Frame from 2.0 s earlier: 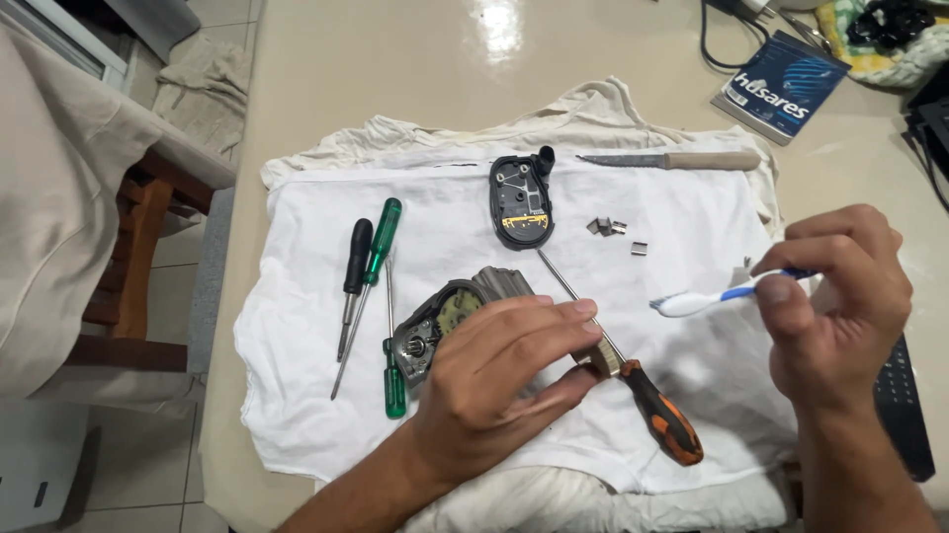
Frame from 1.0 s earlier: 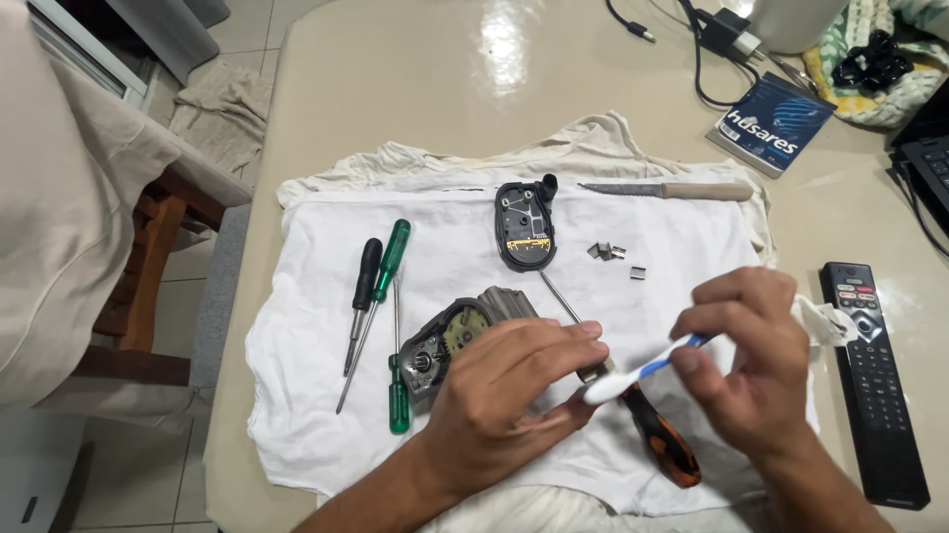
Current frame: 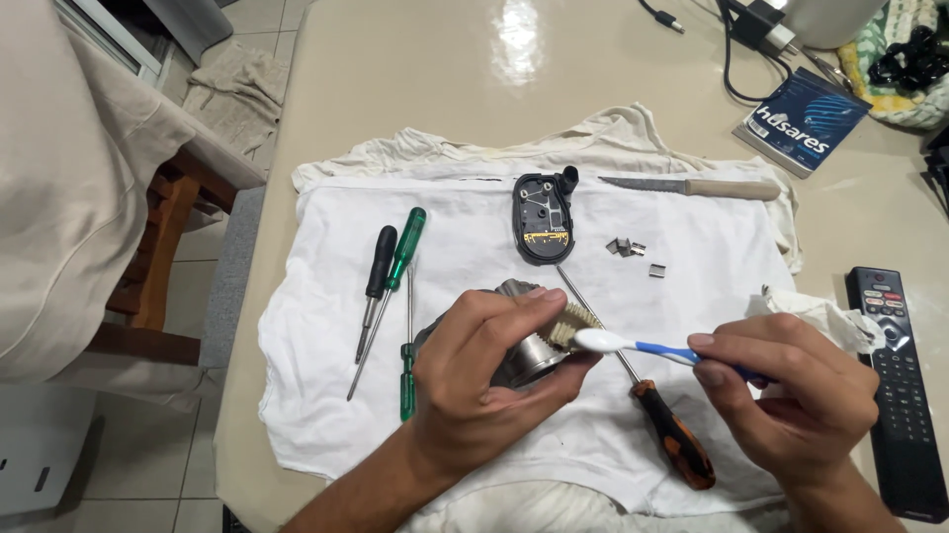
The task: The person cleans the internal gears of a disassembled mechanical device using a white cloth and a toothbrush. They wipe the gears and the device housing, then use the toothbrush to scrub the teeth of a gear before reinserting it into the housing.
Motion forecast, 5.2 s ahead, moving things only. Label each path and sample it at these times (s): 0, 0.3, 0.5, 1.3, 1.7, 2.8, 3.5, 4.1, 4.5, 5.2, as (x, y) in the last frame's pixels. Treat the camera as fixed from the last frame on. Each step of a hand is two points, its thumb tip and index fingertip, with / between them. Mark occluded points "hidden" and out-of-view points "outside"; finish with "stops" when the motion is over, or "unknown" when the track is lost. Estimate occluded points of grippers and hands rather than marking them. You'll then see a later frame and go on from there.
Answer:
blue and white toothbrush: (670, 352) (650, 359) (641, 372) (688, 361) (655, 379) (666, 351) (658, 367) (682, 347) (680, 342) (706, 250)
beige plastic gear: (571, 326) (579, 328) (573, 332) (557, 334) (568, 355) (563, 343) (560, 347) (556, 343) (555, 340) (469, 278)
left hand: (588, 347)/(552, 297) (597, 348)/(556, 302) (593, 352)/(548, 298) (571, 357)/(554, 289) (583, 376)/(565, 321) (575, 364)/(564, 300) (574, 368)/(561, 300) (574, 374)/(565, 301) (569, 373)/(560, 291) (489, 312)/(464, 214)
right hand: (700, 358)/(706, 345) (681, 367)/(689, 355) (666, 381)/(672, 367) (711, 370)/(716, 357) (686, 377)/(701, 364) (699, 358)/(718, 353) (686, 366)/(700, 356) (691, 361)/(702, 356) (690, 348)/(696, 342) (711, 256)/(712, 243)

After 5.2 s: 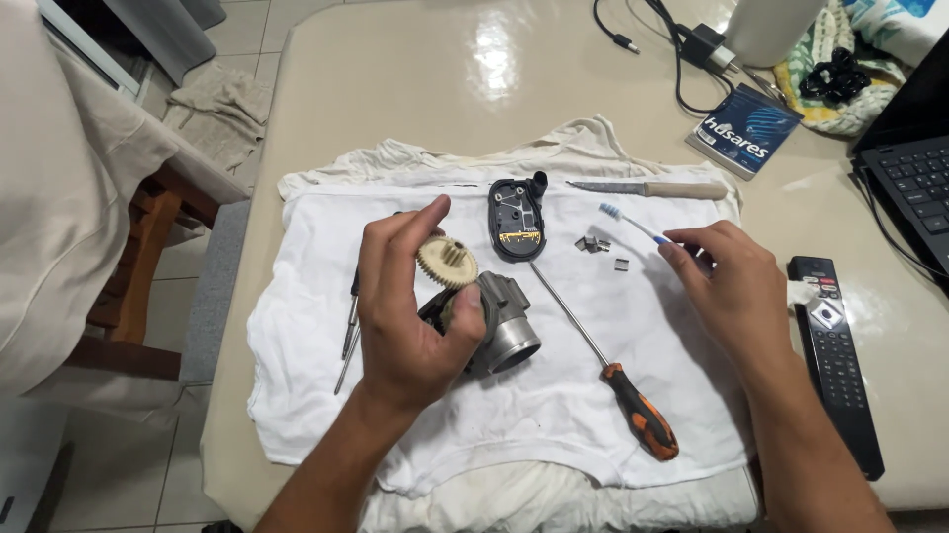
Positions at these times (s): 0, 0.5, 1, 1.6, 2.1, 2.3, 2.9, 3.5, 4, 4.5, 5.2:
beige plastic gear: (446, 261) (417, 276) (395, 337) (404, 334) (409, 340) (415, 344) (451, 351) (462, 348) stops
metal throttle body housing: (492, 321) (492, 321) (492, 321) (492, 321) (472, 324) (474, 325) (505, 335) stops
left hand: (465, 290)/(441, 205) (435, 310)/(381, 255) (396, 364)/(392, 310) (417, 361)/(402, 312) (423, 368)/(404, 314) (433, 369)/(411, 314) (468, 375)/(446, 325) (481, 374)/(458, 324) (483, 379)/(461, 320) (479, 375)/(463, 317) (479, 369)/(467, 326)
right hand: (667, 249)/(668, 237) (650, 259)/(656, 223) (623, 284)/(622, 245) (604, 297)/(601, 255) (474, 389)/(452, 250) (475, 377)/(454, 281) (504, 385)/(488, 293) (511, 387)/(495, 296) stops

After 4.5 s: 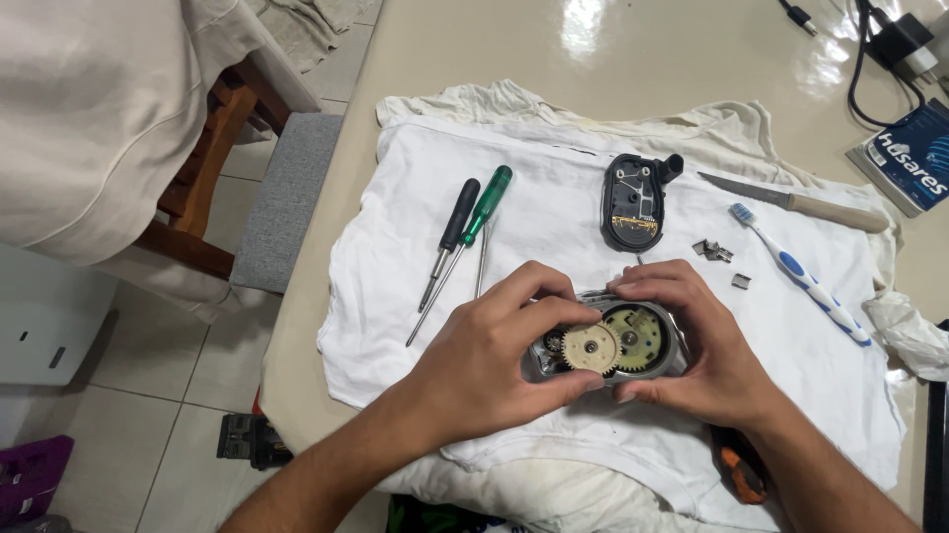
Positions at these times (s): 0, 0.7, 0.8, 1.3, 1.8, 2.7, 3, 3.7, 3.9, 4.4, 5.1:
beige plastic gear: (590, 348) (590, 348) (591, 349) (593, 350) (596, 350) (619, 325) (621, 335) (586, 282) (565, 252) (557, 239) (572, 177)
metal throttle body housing: (615, 341) (616, 340) (617, 340) (615, 340) (617, 340) (623, 327) (622, 339) (595, 287) (579, 254) (570, 238) (595, 175)
black plastic housing cover: (633, 201) (633, 201) (633, 201) (633, 201) (633, 201) (633, 201) (633, 201) (633, 201) (635, 199) (642, 200) (709, 184)
left hand: (597, 380)/(596, 313) (600, 374)/(599, 324) (600, 376)/(600, 324) (602, 376)/(600, 323) (605, 378)/(603, 320) (618, 376)/(636, 286) (616, 383)/(628, 288) (594, 339)/(582, 245) (584, 297)/(552, 215) (578, 281)/(538, 207) (616, 215)/(562, 143)
right hand: (620, 397)/(624, 293) (618, 401)/(624, 295) (618, 400)/(624, 295) (620, 401)/(624, 294) (623, 397)/(624, 292) (631, 386)/(649, 278) (724, 400)/(673, 251) (649, 266)/(681, 194) (625, 257)/(668, 178) (625, 253)/(670, 176) (686, 235)/(750, 158)

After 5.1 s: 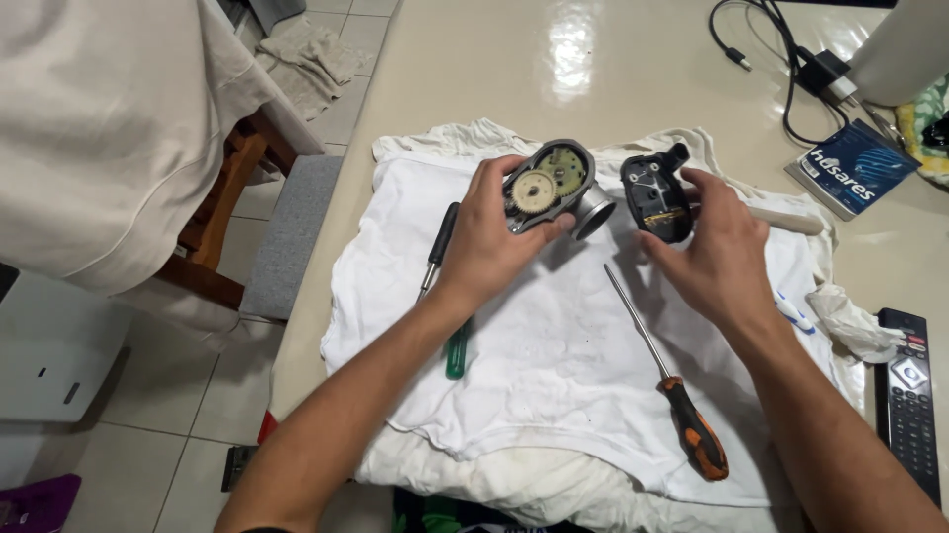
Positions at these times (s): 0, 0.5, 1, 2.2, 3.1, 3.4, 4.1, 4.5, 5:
beige plastic gear: (532, 191) (519, 211) (515, 211) (522, 206) stops
metal throttle body housing: (553, 190) (543, 207) stops
black plastic housing cover: (657, 195) (686, 225) (671, 230) (639, 312) (643, 322) (647, 336) (653, 337) stops
left hand: (571, 221)/(525, 165) (552, 238)/(515, 183) (549, 242)/(508, 164) (611, 358)/(622, 248) (611, 366)/(627, 267) (617, 375)/(640, 279) (625, 365)/(635, 281) (625, 364)/(632, 292) (628, 369)/(635, 299)
right hand: (640, 239)/(688, 171) (667, 274)/(719, 203) (658, 289)/(707, 209) (661, 376)/(661, 281) (686, 346)/(660, 304) (657, 326)/(659, 320) (660, 329)/(666, 314) (662, 326)/(654, 309) (651, 327)/(654, 318)

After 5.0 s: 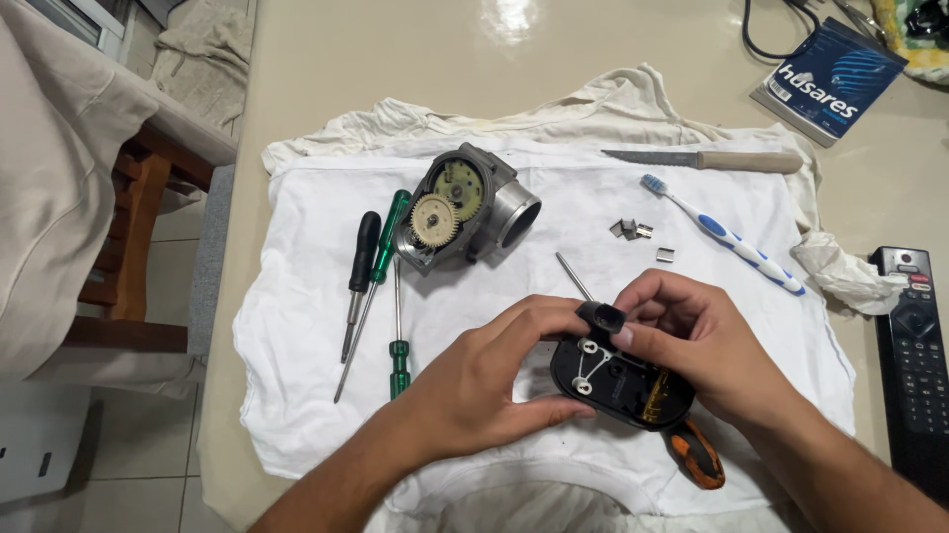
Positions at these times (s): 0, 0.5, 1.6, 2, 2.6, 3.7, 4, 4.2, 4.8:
black plastic housing cover: (620, 373) (623, 373) (624, 375) (620, 371) (622, 372) (598, 339) (595, 341) (593, 341) (576, 337)
left hand: (589, 416)/(584, 326) (596, 416)/(589, 325) (601, 415)/(596, 330) (601, 419)/(589, 327) (601, 421)/(589, 329) (588, 394)/(562, 302) (588, 397)/(558, 303) (587, 395)/(559, 300) (583, 382)/(559, 288)
right hand: (616, 335)/(619, 321) (610, 338)/(624, 329) (609, 343)/(634, 331) (618, 334)/(627, 329) (617, 330)/(617, 318) (615, 395)/(617, 361) (609, 388)/(608, 368) (615, 377)/(614, 369) (642, 348)/(640, 350)

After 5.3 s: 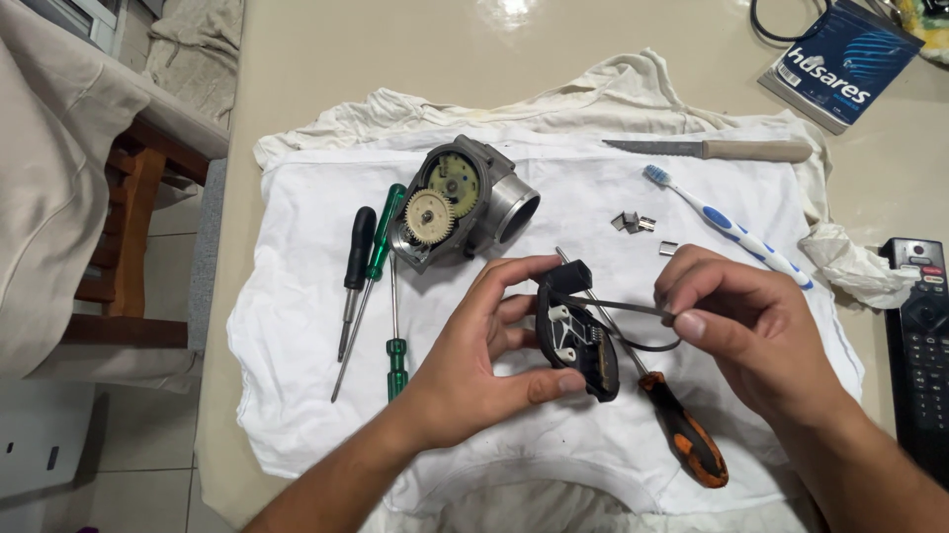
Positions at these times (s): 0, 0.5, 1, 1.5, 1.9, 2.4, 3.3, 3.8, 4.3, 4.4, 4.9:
black plastic housing cover: (577, 335) (578, 339) (572, 329) (573, 333) (572, 337) (556, 341) (496, 335) (485, 339) (484, 341) (488, 341) (506, 371)
black rubber gasket ring: (630, 320) (663, 313) (685, 299) (706, 293) (814, 257) (715, 264) (718, 324) (718, 324) hidden hidden hidden
crumpled white tissue: (856, 265) (856, 265) (856, 265) (856, 265) (856, 265) (856, 265) (856, 265) (866, 258) (628, 321) (631, 298) (635, 323)
left hand: (580, 381)/(559, 264) (562, 386)/(554, 264) (556, 380)/(542, 256) (558, 387)/(543, 262) (553, 393)/(539, 267) (533, 373)/(535, 259) (436, 281)/(517, 235) (448, 287)/(533, 249) (446, 284)/(547, 257) (453, 287)/(554, 259) (484, 317)/(567, 307)
right hand: (680, 324)/(678, 320) (754, 306)/(741, 297) (806, 294)/(785, 289) (840, 286)/(815, 285) (897, 266)/(871, 275) (754, 275)/(759, 283) (944, 159)/outside (880, 273)/(913, 269) (612, 313)/(634, 303) (619, 297)/(651, 302) (643, 310)/(636, 260)

